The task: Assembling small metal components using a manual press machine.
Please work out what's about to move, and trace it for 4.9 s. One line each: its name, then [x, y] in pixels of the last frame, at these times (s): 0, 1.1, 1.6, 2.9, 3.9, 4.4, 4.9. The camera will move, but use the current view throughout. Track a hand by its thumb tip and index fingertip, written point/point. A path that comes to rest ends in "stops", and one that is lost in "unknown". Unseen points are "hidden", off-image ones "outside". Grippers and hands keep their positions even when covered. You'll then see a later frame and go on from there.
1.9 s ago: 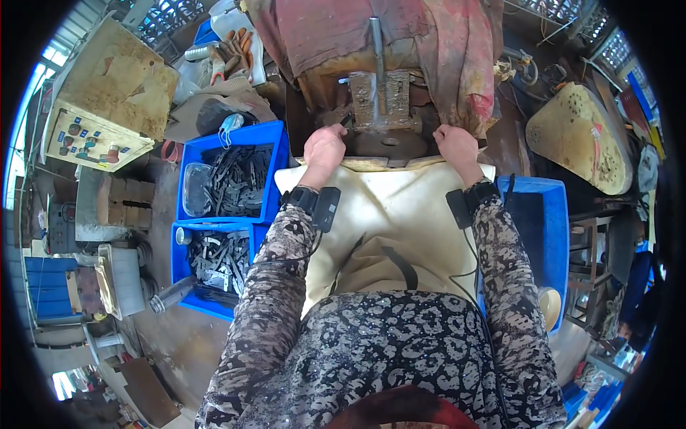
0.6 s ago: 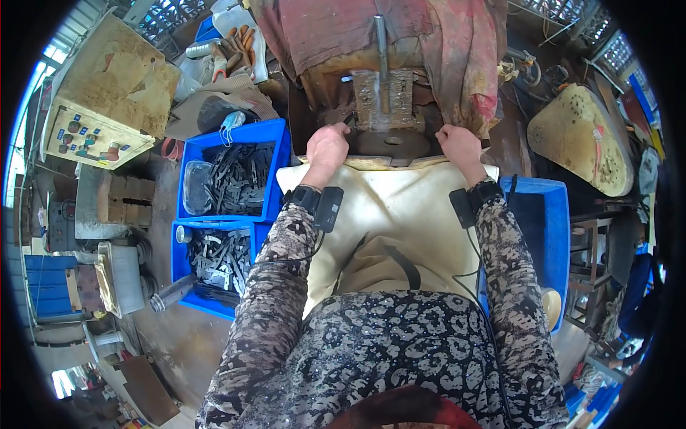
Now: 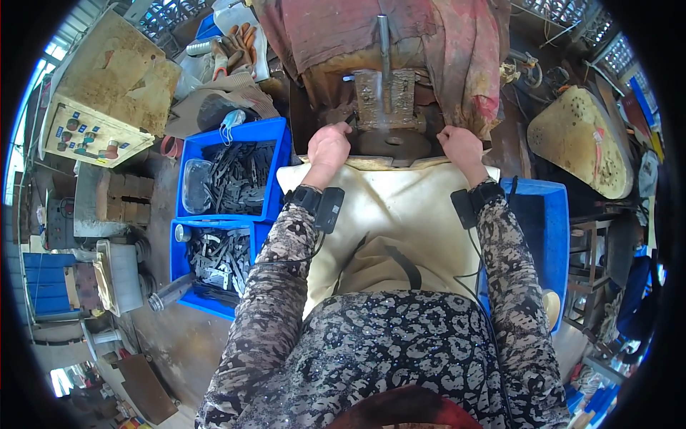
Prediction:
hinged metal press plate with lever handle: [386, 90] [386, 90] [386, 90] [386, 88] [388, 90] [388, 89] [376, 106]
flat dark metal strip: hidden [350, 120] hidden [352, 125] [355, 124] [355, 124] [327, 99]
flat dark metal strip: hidden [350, 120] hidden [353, 125] [356, 125] [355, 125] [328, 99]
right hand: [441, 136]/[446, 137] [440, 140]/[445, 139] [439, 141]/[444, 139] [373, 13]/[391, 17] [375, 16]/[389, 21] [373, 15]/[384, 19] [393, 94]/[401, 92]

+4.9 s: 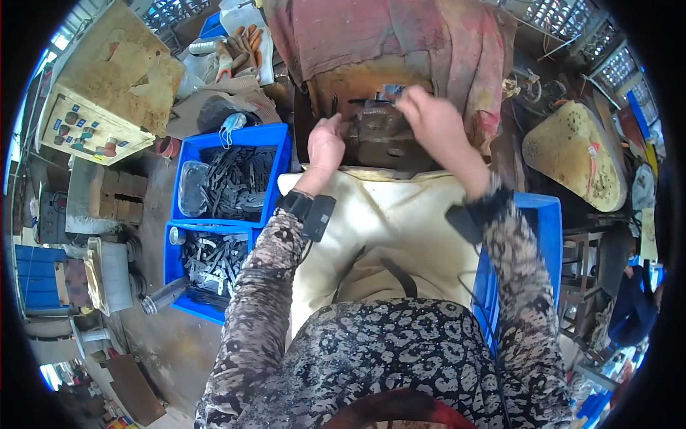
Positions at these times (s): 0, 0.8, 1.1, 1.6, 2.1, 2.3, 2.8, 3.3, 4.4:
hinged metal press plate with lever handle: [384, 116] [401, 152] [402, 159] [402, 159] [402, 159] [402, 159] [402, 159] [402, 159] [396, 101]
flat dark metal strip: [361, 101] [361, 101] [406, 134] [427, 142] [438, 143] [451, 135] [447, 128] stops
flat dark metal strip: [334, 106] [376, 127] [382, 110] [387, 141] [383, 138] [370, 115] [386, 129] [395, 132] hidden
flat dark metal strip: [334, 106] [375, 127] [381, 111] [386, 141] [381, 138] [368, 115] [379, 120] [373, 119] [393, 35]
left hand: [335, 131]/[341, 118] [352, 141]/[353, 144] [364, 129]/[359, 133] [383, 156]/[391, 133] [375, 145]/[379, 143] [355, 132]/[363, 125] [360, 130]/[374, 123] [357, 133]/[371, 128] [406, 56]/[393, 48]
right hand: [402, 105]/[409, 104] [402, 213]/[405, 199] [412, 132]/[411, 139] [411, 127]/[410, 133] [429, 126]/[420, 132] [441, 131]/[434, 124] [442, 136]/[440, 136] stops

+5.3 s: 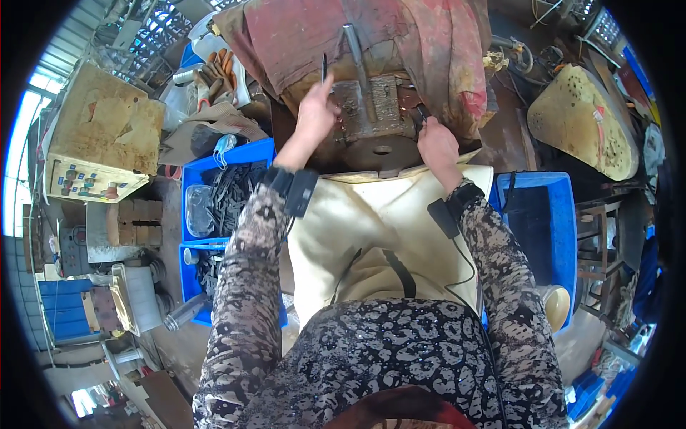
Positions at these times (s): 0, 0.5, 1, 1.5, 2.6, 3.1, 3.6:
flat dark metal strip: [325, 70] [328, 122] [330, 128] [331, 129] stops
left hand: [331, 107]/[333, 80] [319, 147]/[329, 135] [322, 147]/[328, 143] stops

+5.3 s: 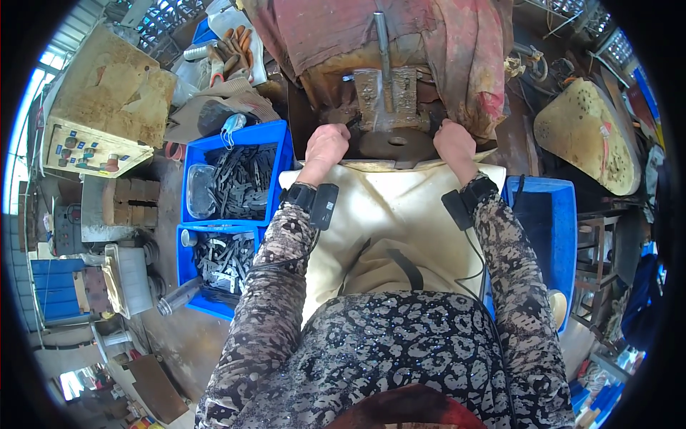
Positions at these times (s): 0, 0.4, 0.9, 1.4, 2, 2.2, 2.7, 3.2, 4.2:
hinged metal press plate with lever handle: [387, 88] [387, 88] [387, 88] [387, 87] [387, 87] [387, 87] [387, 87] [387, 87] [385, 121]
flat dark metal strip: [436, 118] [436, 118] [412, 54] [372, 15] [365, 4] [369, 6] hidden hidden hidden
flat dark metal strip: hidden [352, 121] [346, 120] [347, 118] [349, 119] [352, 118] [354, 119] [347, 111] [331, 94]
right hand: [444, 133]/[445, 131] [444, 133]/[445, 131] [408, 61]/[416, 58] [371, 22]/[387, 19] [369, 13]/[379, 16] [370, 13]/[380, 16] [370, 13]/[380, 15] [370, 13]/[381, 15] [397, 132]/[406, 125]

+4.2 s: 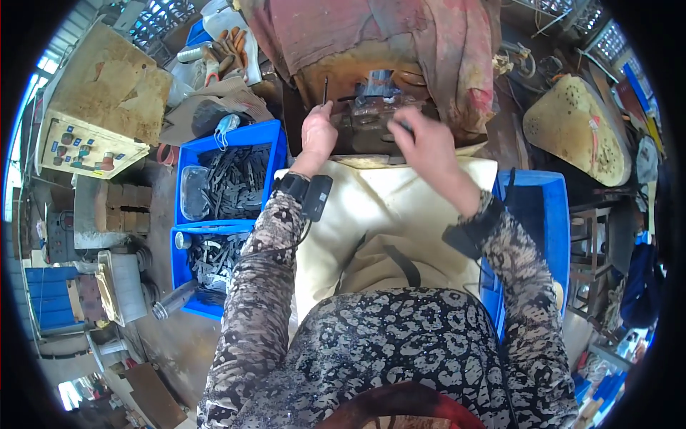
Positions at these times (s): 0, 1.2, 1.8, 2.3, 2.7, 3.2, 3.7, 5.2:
hinged metal press plate with lever handle: [379, 115] [402, 142] [402, 142] [402, 142] [402, 142] [397, 128] [385, 86] [381, 84]
flat dark metal strip: hidden [409, 111] [441, 101] [436, 105] [436, 104] [436, 106] [434, 105] [431, 99]
flat dark metal strip: [370, 99] [409, 111] [442, 101] [436, 104] [436, 104] [436, 105] [434, 105] [430, 99]
flat dark metal strip: [326, 92] hidden [362, 106] [379, 118] [383, 115] [383, 115] hidden hidden
left hand: [327, 120]/[332, 106] [382, 135]/[379, 134] [344, 116]/[353, 111] [357, 124]/[368, 118] [346, 127]/[360, 116] [397, 182]/[411, 169] [382, 34]/[377, 20] [353, 128]/[351, 114]
right hand: [391, 126]/[399, 119] [399, 106]/[399, 102] [438, 111]/[439, 112] [436, 114]/[441, 116] [435, 114]/[440, 118] [435, 115]/[440, 119] [434, 115]/[438, 119] [425, 109]/[423, 108]

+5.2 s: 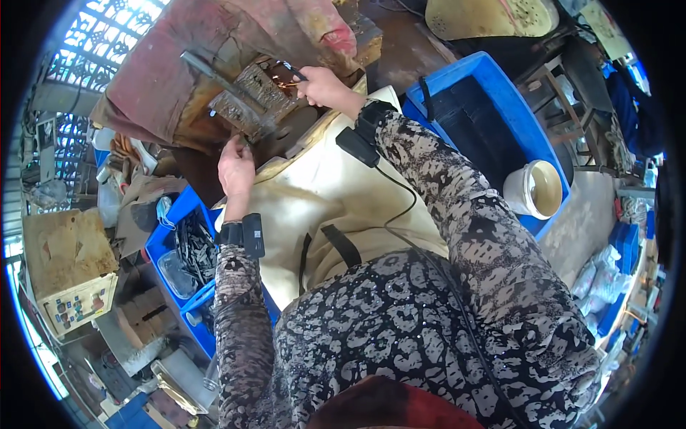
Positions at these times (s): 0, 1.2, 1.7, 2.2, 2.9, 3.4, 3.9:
flat dark metal strip: [296, 73] [310, 52] [433, 94] hidden hidden hidden hidden
flat dark metal strip: [296, 73] [310, 52] [433, 94] hidden hidden hidden hidden
left hand: [247, 149]/[239, 138] [243, 149]/[238, 139] [245, 149]/[239, 138] [239, 146]/[237, 143] [255, 147]/[253, 140] [259, 151]/[254, 139] [267, 154]/[263, 147]
right hand: [296, 86]/[296, 85] [317, 70]/[314, 59] [433, 91]/[435, 86] [439, 95]/[437, 100] [425, 98]/[429, 86] [244, 49]/[249, 26] [202, 113]/[204, 98]

